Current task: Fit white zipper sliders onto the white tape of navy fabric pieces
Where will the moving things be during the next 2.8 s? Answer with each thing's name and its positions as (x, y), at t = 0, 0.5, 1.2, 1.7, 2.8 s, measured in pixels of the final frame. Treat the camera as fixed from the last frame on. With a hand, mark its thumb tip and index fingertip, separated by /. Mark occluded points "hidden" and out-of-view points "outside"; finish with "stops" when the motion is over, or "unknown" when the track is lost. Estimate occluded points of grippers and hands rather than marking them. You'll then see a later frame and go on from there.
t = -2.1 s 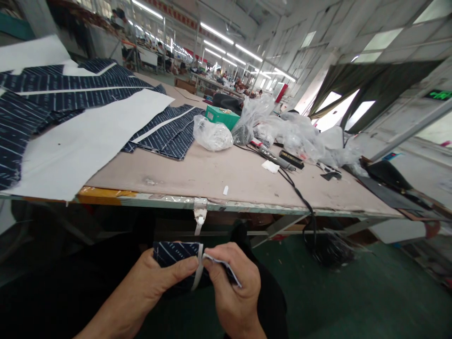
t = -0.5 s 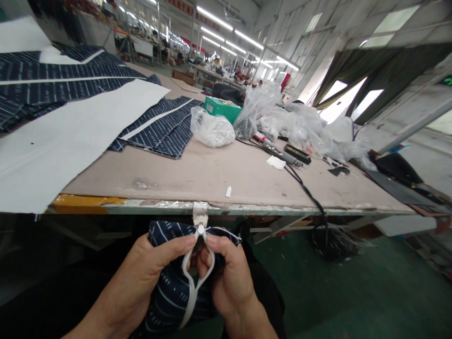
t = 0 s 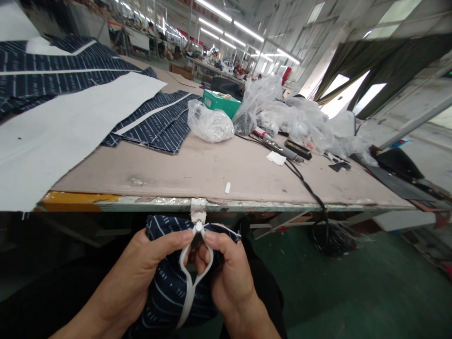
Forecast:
navy patterned fabric piece with white zipper tape: (186, 278) (186, 275) (188, 274) (189, 268) (196, 265)
left hand: (200, 232)/(195, 245) (201, 234)/(195, 239) (200, 233)/(196, 238) (199, 229)/(194, 241) (188, 242)/(194, 256)
right hand: (205, 234)/(208, 255) (206, 232)/(209, 253) (204, 229)/(207, 251) (202, 227)/(205, 245) (204, 258)/(199, 258)

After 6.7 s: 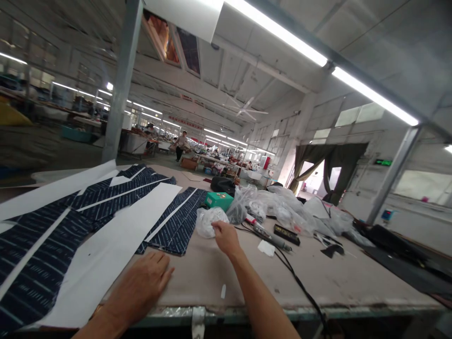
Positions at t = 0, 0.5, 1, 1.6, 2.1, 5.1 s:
clear plastic bag of white sliders: (210, 222) (215, 219) (211, 226) (220, 227) (218, 228) (220, 238)
left hand: (166, 267)/(167, 275) (166, 269)/(167, 278) (166, 272)/(167, 278) (165, 275)/(166, 281) (166, 272)/(166, 281) (219, 228)/(216, 223)
right hand: (208, 229)/(209, 227) (207, 230)/(211, 226) (218, 217)/(222, 215) (224, 211)/(227, 210) (216, 222)/(219, 223) (223, 238)/(228, 240)

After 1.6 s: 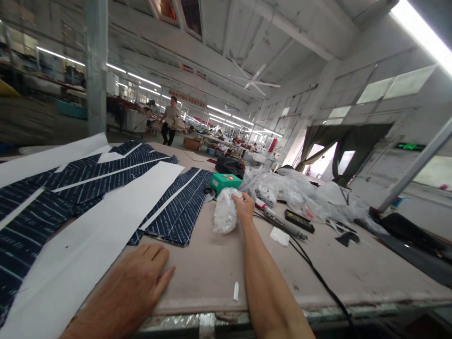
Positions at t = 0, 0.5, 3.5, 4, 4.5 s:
clear plastic bag of white sliders: (227, 211) (225, 213) (227, 224) (227, 220) (229, 217)
left hand: (165, 268)/(167, 273) (165, 266)/(167, 273) (227, 213)/(223, 208) (226, 210)/(224, 210) (226, 214)/(224, 214)
right hand: (232, 194)/(234, 193) (224, 206)/(227, 207) (231, 223)/(236, 225) (234, 214)/(235, 217) (240, 205)/(236, 207)

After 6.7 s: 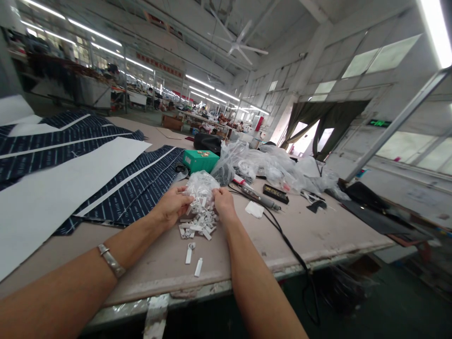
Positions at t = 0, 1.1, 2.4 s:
navy zippered fabric piece with white backing: (56, 193) (56, 193) (17, 230)
left hand: (195, 187)/(194, 186) (197, 193)/(193, 187) (91, 186)/(87, 178)
right hand: (211, 187)/(212, 188) (209, 190)/(211, 192) (214, 189)/(211, 201)

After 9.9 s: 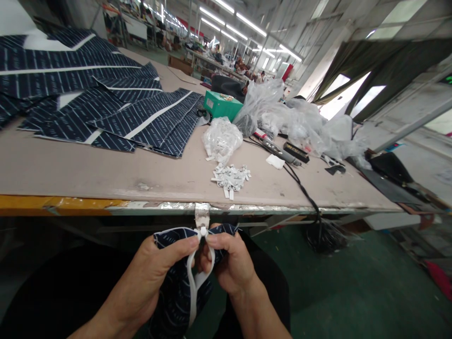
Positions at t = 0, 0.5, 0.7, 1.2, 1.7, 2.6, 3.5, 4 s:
navy zippered fabric piece with white backing: (191, 278) (192, 277) (193, 278) (194, 276) (193, 274) (195, 264) (196, 272) (194, 290)
white zipper slider: (203, 231) (203, 231) (203, 231) (203, 231) (203, 231) (203, 228) (200, 256) hidden
left hand: (206, 236)/(200, 264) (205, 235)/(202, 260) (205, 236)/(202, 260) (204, 234)/(202, 256) (206, 236)/(203, 256) (207, 229)/(200, 246) (204, 259)/(191, 246) (200, 291)/(188, 275)
right hand: (208, 241)/(212, 249) (208, 240)/(213, 248) (209, 240)/(213, 249) (208, 239)/(211, 247) (209, 240)/(209, 249) (205, 234)/(209, 243) (207, 258)/(209, 262) (206, 275)/(208, 282)

